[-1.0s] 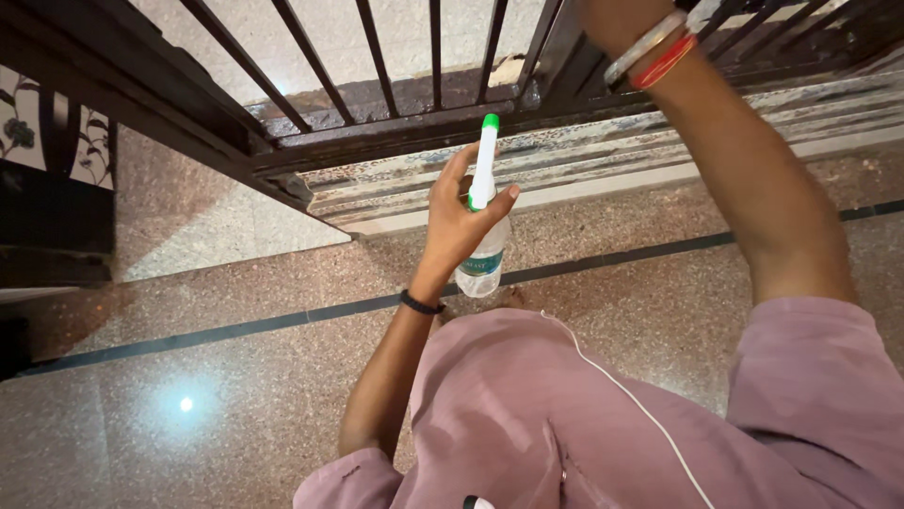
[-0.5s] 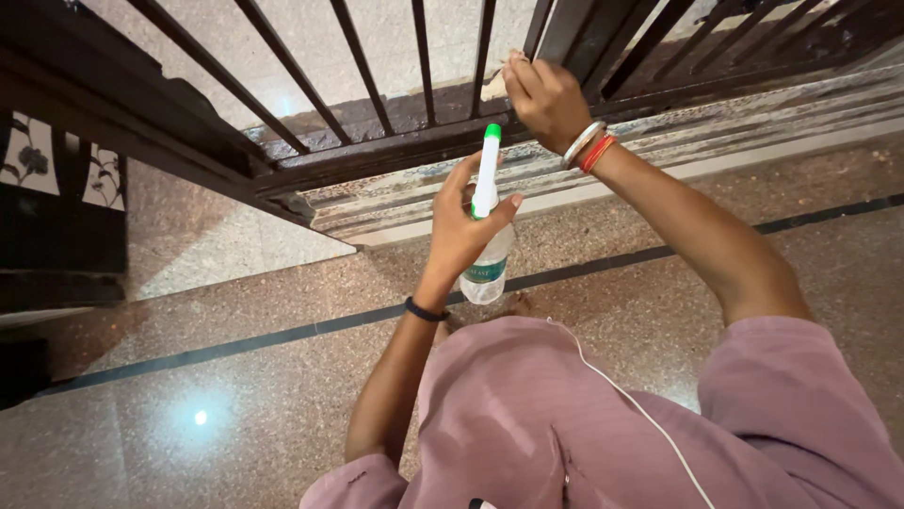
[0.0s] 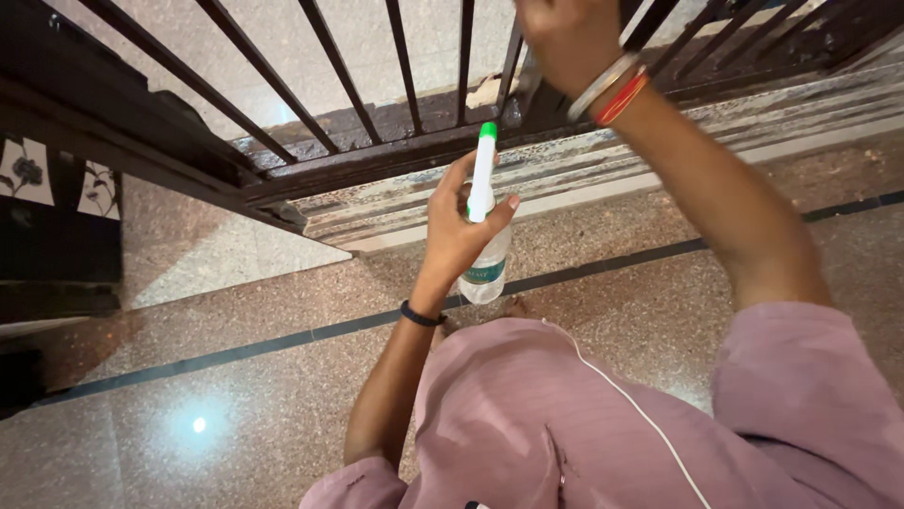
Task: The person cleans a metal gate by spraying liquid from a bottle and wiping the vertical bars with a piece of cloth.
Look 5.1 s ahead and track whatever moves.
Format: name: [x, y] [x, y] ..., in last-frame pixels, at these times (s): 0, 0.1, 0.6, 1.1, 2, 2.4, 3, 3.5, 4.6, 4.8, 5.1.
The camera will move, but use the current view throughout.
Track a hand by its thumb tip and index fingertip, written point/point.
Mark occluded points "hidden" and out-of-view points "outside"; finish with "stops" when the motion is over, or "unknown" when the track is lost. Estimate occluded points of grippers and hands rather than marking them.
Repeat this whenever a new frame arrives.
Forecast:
clear spray bottle with white and green nozzle: [483, 226] [486, 227] [518, 185] [562, 128] [521, 209] [520, 201] [509, 205] [506, 202] [502, 207] [501, 208] [504, 216]
small brownish cloth rag: [521, 93] [524, 98] [539, 124] [618, 35] [521, 45] hidden hidden hidden hidden outside [532, 24]
left hand: [516, 200]/[490, 150] [516, 202]/[491, 152] [552, 154]/[527, 102] [602, 87]/[564, 33] [539, 168]/[504, 130] [542, 167]/[509, 124] [529, 171]/[498, 128] [532, 168]/[500, 123] [524, 176]/[494, 133] [523, 176]/[494, 133] [526, 185]/[494, 140]

